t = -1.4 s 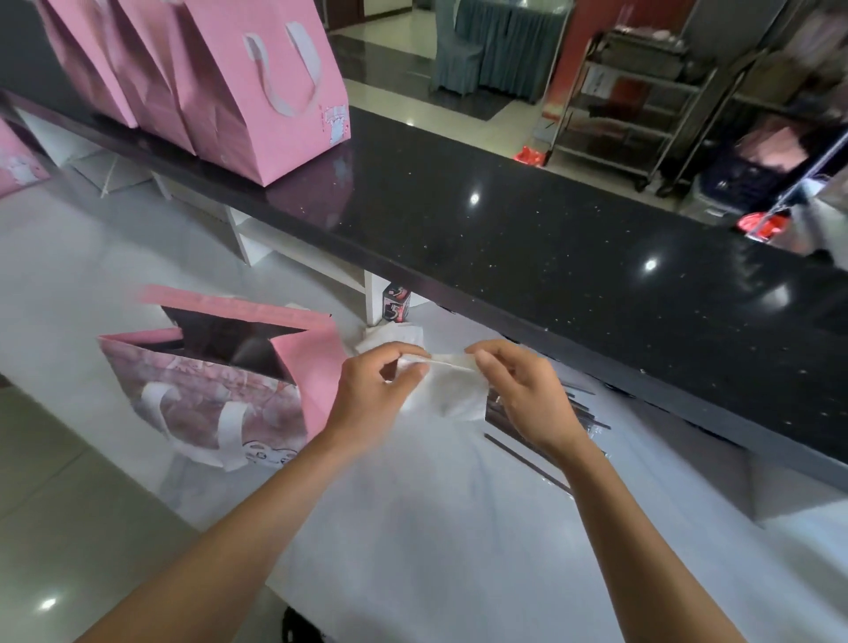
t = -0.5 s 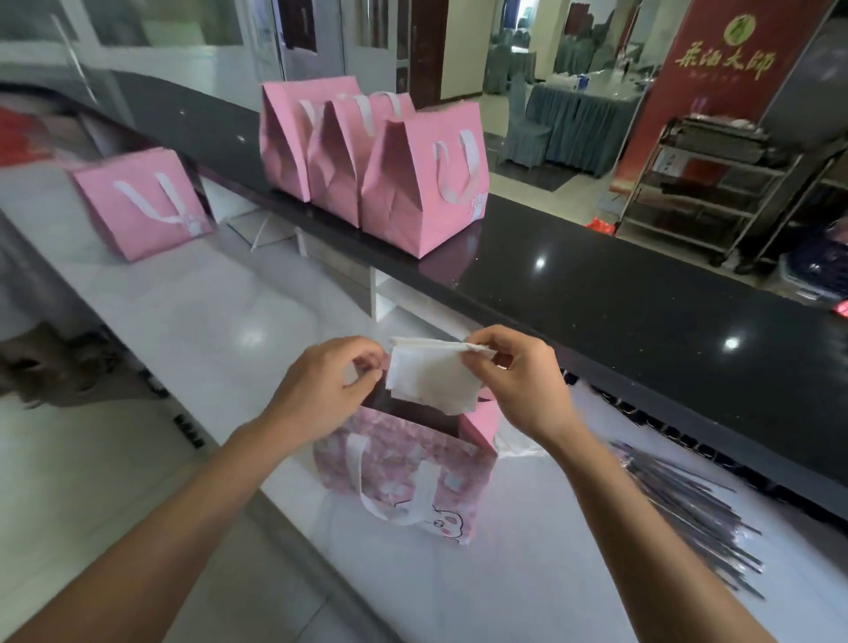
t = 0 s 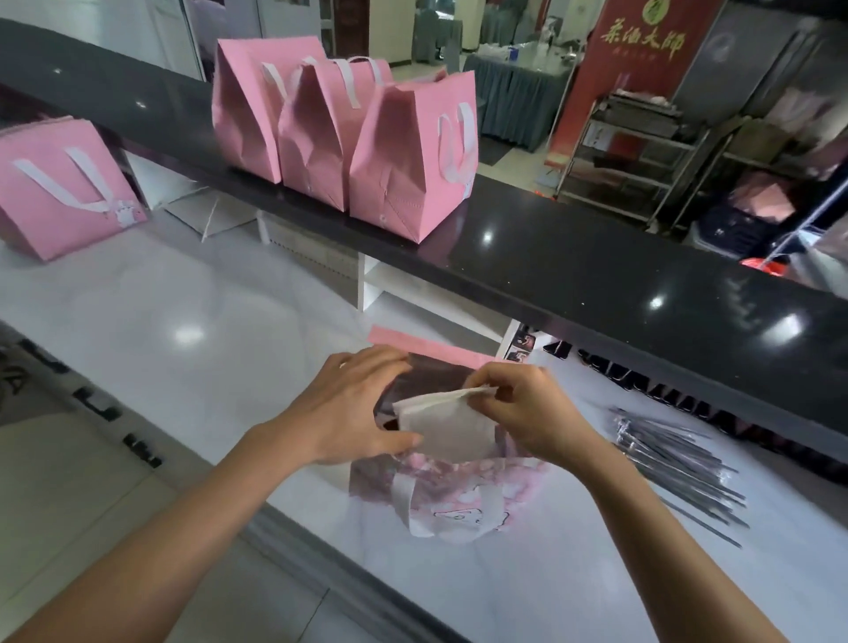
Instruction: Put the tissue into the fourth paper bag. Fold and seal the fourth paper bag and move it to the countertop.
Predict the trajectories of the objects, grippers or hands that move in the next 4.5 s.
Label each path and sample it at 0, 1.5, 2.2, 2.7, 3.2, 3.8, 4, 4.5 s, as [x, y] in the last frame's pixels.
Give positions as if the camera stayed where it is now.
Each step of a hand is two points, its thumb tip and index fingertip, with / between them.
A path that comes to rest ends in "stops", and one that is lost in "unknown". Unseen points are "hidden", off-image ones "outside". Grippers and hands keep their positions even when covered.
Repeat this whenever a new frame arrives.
pink paper bag with cat print: [448, 464] [430, 455] [430, 452] [430, 451] [429, 451] [426, 456] stops
left hand: [422, 437]/[412, 361] [402, 419]/[407, 360] [392, 406]/[401, 379] [416, 409]/[438, 376] [419, 394]/[443, 378] [416, 410]/[424, 405] [412, 406]/[423, 398] [405, 388]/[405, 386]
right hand: [475, 396]/[467, 399] [434, 385]/[423, 384] [496, 410]/[494, 388] [494, 402]/[497, 387] [516, 401]/[515, 398] [498, 418]/[500, 393] [455, 406]/[459, 402] [449, 398]/[452, 409]

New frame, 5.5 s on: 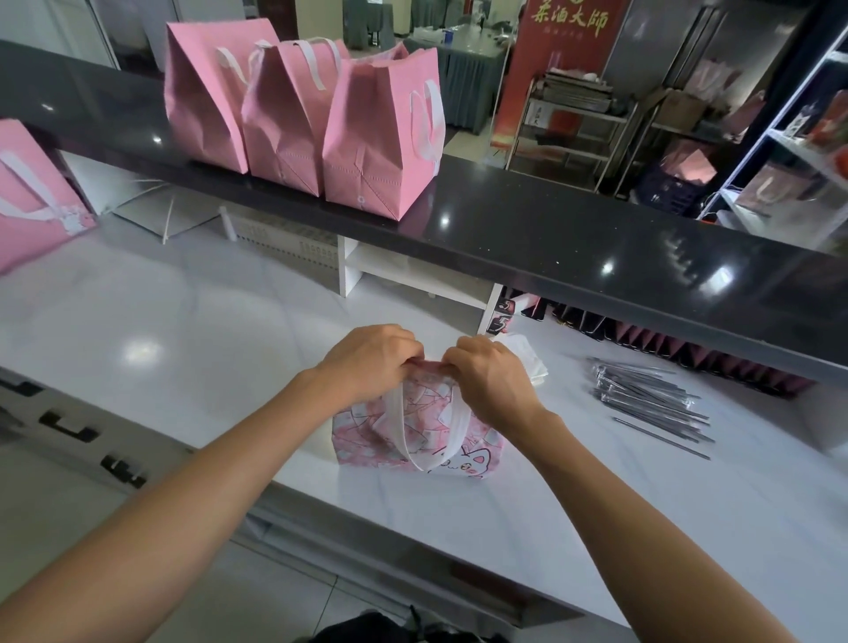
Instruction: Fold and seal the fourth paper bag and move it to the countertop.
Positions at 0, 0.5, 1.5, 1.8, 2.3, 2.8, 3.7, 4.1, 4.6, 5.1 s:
pink paper bag with cat print: [419, 419] [420, 415] [419, 417] [421, 419] [428, 422] [447, 423] [399, 419] [394, 411] [280, 362] [6, 236]
left hand: [417, 359]/[417, 364] [402, 362]/[396, 364] [364, 361]/[360, 365] [403, 370]/[393, 368] [412, 366]/[408, 364] [383, 369]/[381, 371] [391, 487]/[353, 437] [375, 484]/[362, 443] [238, 424]/[221, 393] outside
right hand: [451, 363]/[454, 371] [472, 365]/[474, 369] [496, 373]/[495, 373] [450, 364]/[466, 370] [474, 366]/[477, 371] [498, 366]/[512, 375] [452, 400]/[441, 426] [445, 475]/[437, 423] [338, 405]/[320, 357] [78, 293]/[44, 232]

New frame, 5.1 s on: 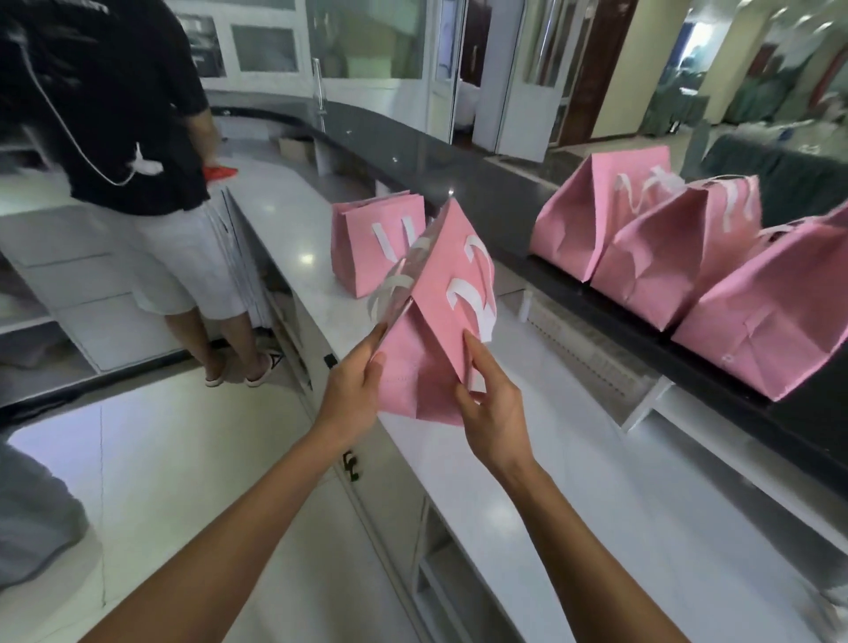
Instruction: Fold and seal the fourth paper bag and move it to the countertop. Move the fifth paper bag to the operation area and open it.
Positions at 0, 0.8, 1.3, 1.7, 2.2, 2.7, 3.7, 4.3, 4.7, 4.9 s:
pink paper bag with cat print: [435, 318] [469, 180] [518, 174] [539, 188] [539, 190] [539, 190] [539, 190] [539, 190] hidden hidden
pink paper bag with cat print: [375, 241] [375, 241] [375, 241] [375, 241] [375, 241] [375, 250] [409, 270] [475, 378] [588, 510] [706, 641]
left hand: [379, 351]/[382, 319] [425, 187]/[434, 167] [475, 172]/[487, 155] [498, 181]/[514, 165] [484, 170]/[498, 158] [374, 184]/[383, 188] [399, 212]/[400, 215] [485, 320]/[489, 328] [618, 482]/[616, 486] [700, 577]/[726, 590]
right hand: [466, 386]/[469, 332] [478, 218]/[489, 178] [509, 195]/[526, 164] [514, 200]/[548, 175] [492, 190]/[509, 168] [394, 196]/[391, 190] [432, 231]/[424, 227] [470, 353]/[504, 349] [633, 554]/[653, 545] outside

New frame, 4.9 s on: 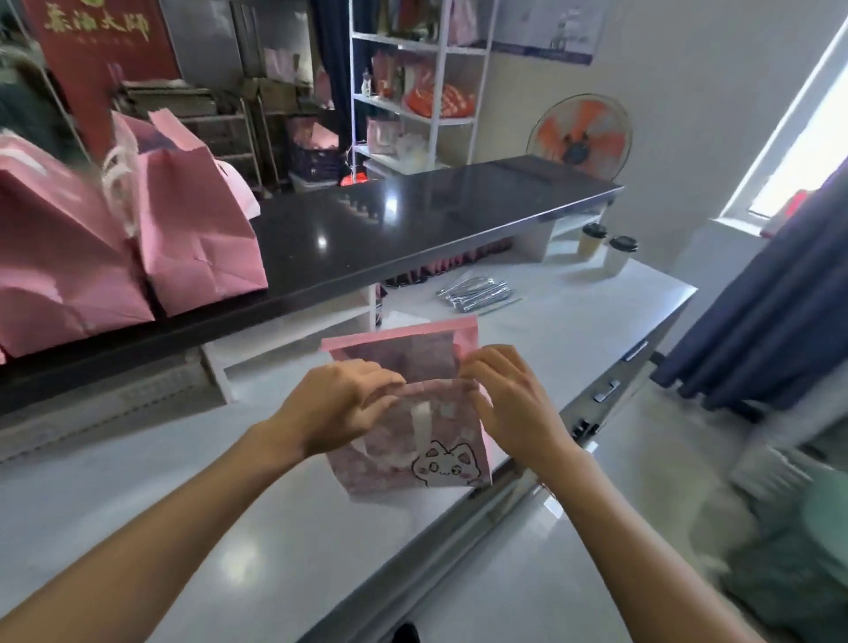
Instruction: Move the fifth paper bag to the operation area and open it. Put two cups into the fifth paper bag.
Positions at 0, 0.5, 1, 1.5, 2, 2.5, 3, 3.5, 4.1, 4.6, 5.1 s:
pink paper bag with cat print: [408, 414] [519, 339] [602, 300] [606, 260] [599, 251] [617, 238] [619, 240] [610, 247] stops
white cup with black lid: [619, 255] [619, 255] [619, 255] [619, 255] [619, 255] [613, 257] [618, 216] [607, 211] [578, 263] [562, 274] [558, 282]
left hand: [396, 401]/[402, 389] [490, 328]/[487, 331] [580, 286]/[589, 283] [590, 251]/[586, 256] [609, 233]/[606, 234] [628, 213]/[621, 218] [604, 218]/[606, 216] [606, 243]/[571, 221] [613, 250]/[569, 219] stops
right hand: [473, 392]/[466, 382] [579, 337]/[584, 327] [662, 297]/[665, 291] [648, 255]/[651, 248] [634, 227]/[628, 221] [622, 246]/[616, 230] [634, 207]/[630, 191] [628, 199]/[613, 181] [594, 262]/[573, 249] [576, 276]/[556, 261] [570, 283]/[550, 274]

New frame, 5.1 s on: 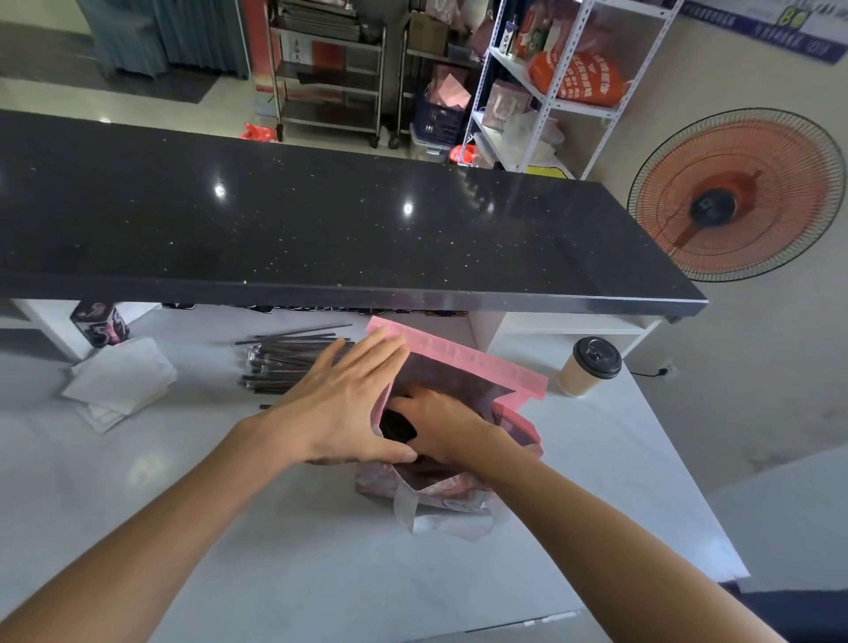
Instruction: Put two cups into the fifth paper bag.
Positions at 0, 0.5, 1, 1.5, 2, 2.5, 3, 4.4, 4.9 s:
pink paper bag with cat print: [444, 431] [452, 435] [459, 435] [454, 432] [449, 432] [447, 438] [452, 438] [453, 441] [461, 442]
white cup with black lid: [396, 426] hidden hidden hidden hidden [429, 425] [429, 425] [429, 425] hidden
brown cup with black lid: [590, 366] [590, 366] [590, 372] [577, 370] [579, 325] [481, 407] [475, 416] [464, 436] hidden
left hand: [419, 449]/[408, 336] [441, 398]/[444, 351] [562, 384]/[566, 354] [546, 374]/[551, 364] [459, 401]/[465, 369] [459, 453]/[458, 350] [460, 469]/[461, 358] [461, 464]/[456, 357] [474, 437]/[463, 415]
right hand: [396, 444]/[385, 406] [485, 400]/[458, 394] [600, 365]/[590, 351] [579, 367]/[583, 338] [628, 329]/[652, 283] [479, 435]/[467, 369] [467, 437]/[455, 382] [469, 446]/[469, 423] [506, 391]/[500, 361]

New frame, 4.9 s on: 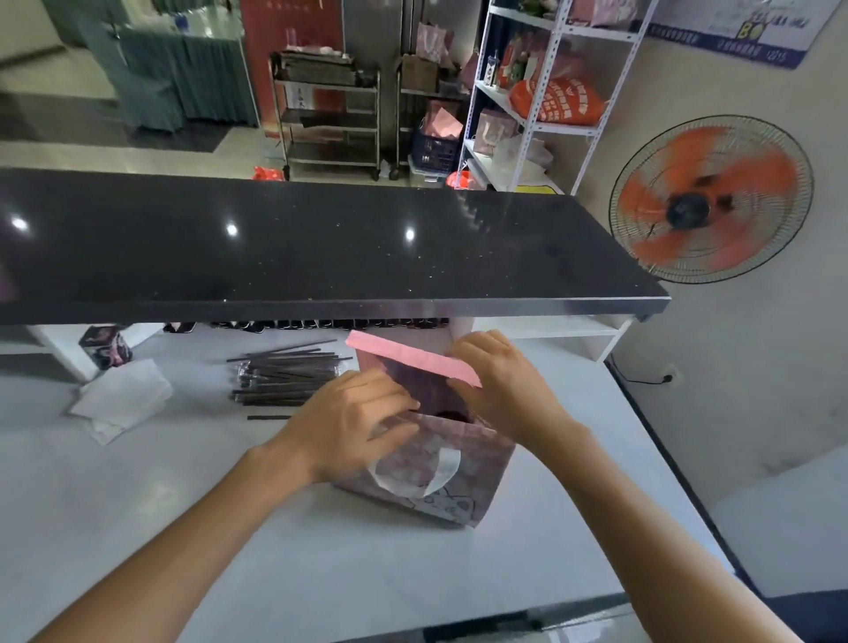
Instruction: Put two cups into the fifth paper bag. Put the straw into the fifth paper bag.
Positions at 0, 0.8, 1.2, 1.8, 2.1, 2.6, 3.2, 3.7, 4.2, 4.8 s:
pink paper bag with cat print: [424, 437] [178, 475] [26, 511] [2, 506] stops
pair of dark straws: hidden hidden hidden hidden hidden [290, 409] [300, 420] [301, 433] [306, 443] [281, 362]
left hand: [416, 423]/[412, 406] [85, 495]/[91, 490] outside [233, 359]/[237, 358] [299, 398]/[304, 400] [286, 435]/[293, 421] [289, 449]/[298, 437] [273, 450]/[281, 445] [287, 452]/[286, 454] [252, 370]/[265, 361]
right hand: [455, 384]/[449, 357] [161, 383]/[140, 380] outside [280, 352]/[277, 347] [336, 403]/[328, 394] [344, 422]/[333, 414] [338, 424]/[334, 419] [335, 429]/[329, 425] [331, 437]/[328, 430] [307, 360]/[300, 360]

